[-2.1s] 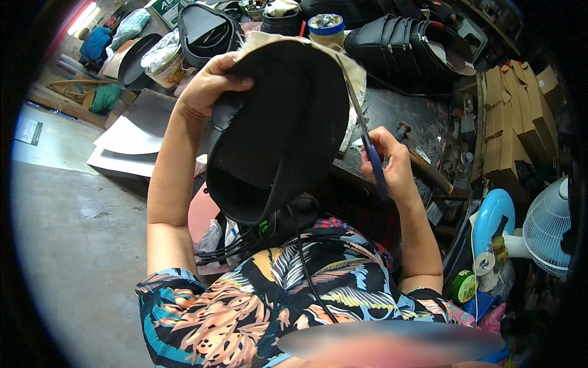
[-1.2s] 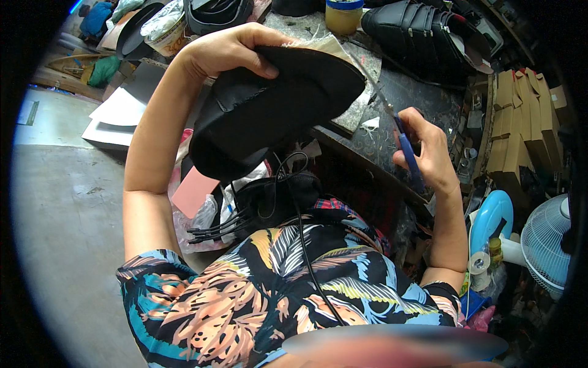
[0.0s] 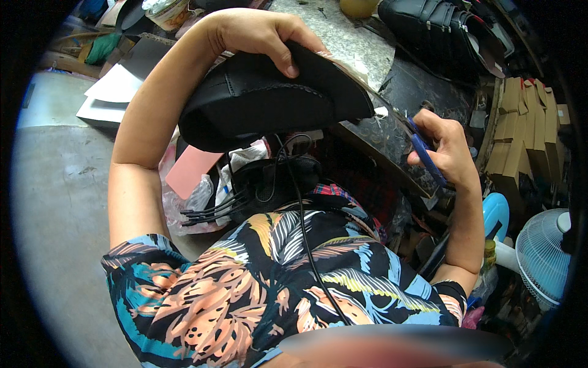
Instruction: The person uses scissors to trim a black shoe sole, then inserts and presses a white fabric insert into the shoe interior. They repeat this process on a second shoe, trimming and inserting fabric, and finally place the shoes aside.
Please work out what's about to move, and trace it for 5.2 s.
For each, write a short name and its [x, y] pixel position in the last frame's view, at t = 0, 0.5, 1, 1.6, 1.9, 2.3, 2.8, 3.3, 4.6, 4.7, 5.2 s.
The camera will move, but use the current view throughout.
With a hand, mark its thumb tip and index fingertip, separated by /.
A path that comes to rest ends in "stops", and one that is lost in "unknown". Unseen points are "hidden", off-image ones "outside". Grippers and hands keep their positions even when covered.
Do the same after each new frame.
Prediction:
black leather shoe upper (trimmed): [274, 99] [270, 102] [300, 88] [332, 51] [344, 22] outside outside outside stops
blue-handled scissors: [411, 131] [397, 130] [429, 95] [440, 100] [443, 102] [452, 109] stops
black shoe upper with brown interior: outside outside outside outside outside outside outside outside [352, 67] [358, 62] [350, 74]
white fabric insert: outside outside outside outside outside outside outside hidden [351, 59] [345, 51] [391, 86]
left hand: [289, 80]/[326, 69] [286, 87]/[315, 83] [321, 59]/[352, 45] [355, 146]/[346, 109] [300, 54]/[296, 42] outside outside outside [354, 112]/[335, 80] [357, 93]/[345, 71] [329, 32]/[358, 35]
right hand: [402, 158]/[419, 133] [399, 160]/[417, 142] [420, 115]/[426, 119] [448, 114]/[455, 107] [455, 111]/[459, 106] [453, 119]/[454, 116] [427, 123]/[436, 111] [422, 124]/[432, 112] [385, 39]/[381, 43] [385, 52]/[381, 48] [369, 75]/[392, 43]

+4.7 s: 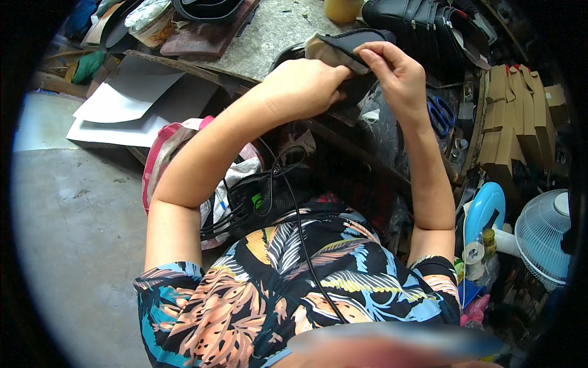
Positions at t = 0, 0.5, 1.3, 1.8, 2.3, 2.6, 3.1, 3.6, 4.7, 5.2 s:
black shoe upper with brown interior: [345, 64] [338, 78] [355, 72] [353, 53] [340, 56] [340, 53] [307, 77] [314, 60] [321, 58] [323, 55]
white fabric insert: [331, 53] [379, 85] [372, 62] [371, 67] [370, 78] [376, 87] [312, 47] [326, 107] [336, 105] [336, 108]
left hand: [346, 96]/[332, 74] [314, 37]/[344, 38] [330, 34]/[330, 12] [315, 53]/[325, 28] [335, 60]/[343, 37] [342, 85]/[345, 43] [299, 42]/[310, 33] [317, 99]/[318, 38] [333, 81]/[329, 52] [333, 88]/[341, 62]
right hand: [371, 52]/[367, 48] [356, 77]/[377, 43] [385, 61]/[386, 55] [392, 77]/[389, 71] [404, 97]/[406, 93] [400, 88]/[410, 55] [342, 45]/[338, 42] [341, 39]/[338, 25] [346, 57]/[352, 50] [362, 59]/[362, 52]

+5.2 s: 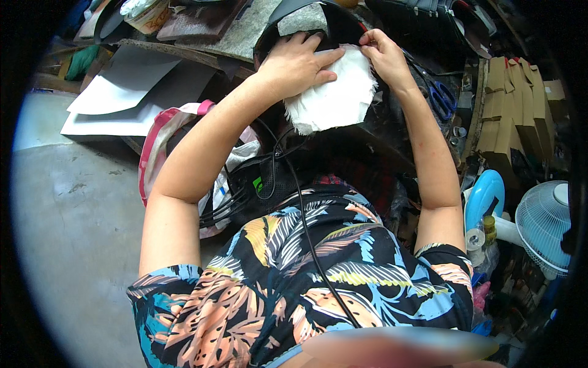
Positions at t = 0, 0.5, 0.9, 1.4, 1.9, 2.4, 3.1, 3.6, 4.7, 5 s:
black shoe upper with brown interior: [322, 41] [324, 37] [325, 41] [325, 47] [328, 46] [330, 40] [330, 41] [325, 46] [330, 57] [331, 55]
white fabric insert: [334, 95] [336, 99] [336, 99] [338, 95] [343, 92] [340, 95] [370, 68] [365, 73] stops
left hand: [332, 74]/[340, 48] [333, 71]/[349, 50] [333, 72]/[348, 53] [345, 130]/[366, 105] [345, 103]/[357, 70] [334, 75]/[332, 68] [312, 67]/[326, 54] [309, 81]/[311, 78] [321, 68]/[316, 49] [331, 71]/[316, 60]
right hand: [360, 46]/[360, 40] [357, 51]/[360, 41] [361, 45]/[365, 42] [363, 44]/[367, 41] [361, 43]/[369, 42] [337, 63]/[330, 36] [345, 53]/[334, 35] [341, 59]/[335, 36] [356, 52]/[348, 50] [355, 55]/[347, 56]

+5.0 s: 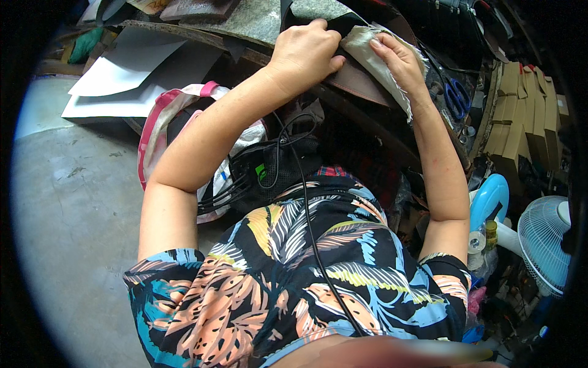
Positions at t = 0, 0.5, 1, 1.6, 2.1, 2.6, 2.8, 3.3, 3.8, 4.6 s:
black shoe upper with brown interior: [345, 41] [344, 36] [346, 32] [347, 31] [346, 31] [349, 30] [351, 28] [348, 31] [348, 20] [357, 18]
white fabric insert: [381, 63] [384, 64] [389, 64] [387, 68] [391, 70] [386, 66] [386, 67] [381, 69] [396, 46] [396, 55]
left hand: [343, 58]/[328, 46] [338, 50]/[323, 40] [327, 41]/[322, 36] [320, 52]/[330, 48] [314, 51]/[328, 43] [319, 44]/[336, 39] [333, 48]/[337, 38] [320, 64]/[339, 41] [341, 53]/[359, 35] [346, 51]/[362, 35]
right hand: [370, 43]/[361, 44] [366, 47]/[357, 45] [351, 77]/[347, 68] [337, 86]/[347, 49] [340, 79]/[344, 60] [342, 88]/[340, 75] [342, 90]/[339, 78] [351, 75]/[346, 57] [374, 77]/[367, 52] [365, 79]/[363, 75]

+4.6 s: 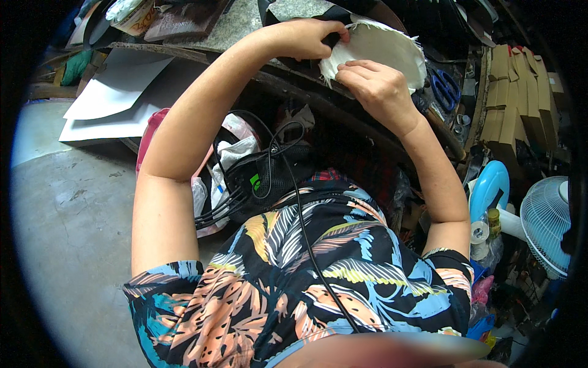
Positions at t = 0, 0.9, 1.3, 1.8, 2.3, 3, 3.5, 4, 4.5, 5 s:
black shoe upper with brown interior: [335, 20] [326, 30] [325, 30] [325, 31] [324, 31] [325, 28] [323, 29] [325, 30] [323, 31] [329, 29]
white fabric insert: [379, 53] [382, 56] [382, 55] [381, 55] [380, 55] [378, 54] [380, 54] [381, 56] [379, 55] [376, 66]
left hand: [329, 55]/[344, 37] [311, 54]/[326, 43] [315, 60]/[317, 49] [312, 56]/[317, 42] [306, 51]/[304, 43] [315, 42]/[318, 36] [315, 55]/[313, 47] [313, 41]/[312, 34] [314, 46]/[308, 44] [330, 100]/[327, 66]
right hand: [349, 81]/[346, 78] [340, 60]/[344, 57] [339, 62]/[342, 57] [338, 62]/[340, 53] [337, 76]/[332, 63] [334, 77]/[321, 67] [332, 88]/[319, 71] [330, 87]/[319, 71] [330, 88]/[327, 65] [361, 37]/[358, 32]

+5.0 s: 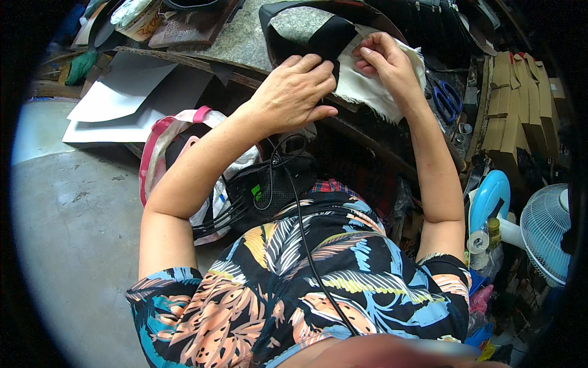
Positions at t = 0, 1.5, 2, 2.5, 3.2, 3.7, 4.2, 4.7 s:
black shoe upper with brown interior: [331, 41] [330, 38] [330, 38] [330, 38] [330, 38] [317, 42] [312, 47] [311, 45]
left hand: [331, 112]/[329, 78] outside outside outside [326, 36]/[327, 33] [314, 70]/[307, 57] [289, 60]/[298, 46] [286, 54]/[292, 44]
right hand: [363, 48]/[359, 44] outside outside outside [393, 18]/outside [353, 82]/[342, 63] [307, 103]/[316, 74] [297, 97]/[300, 71]

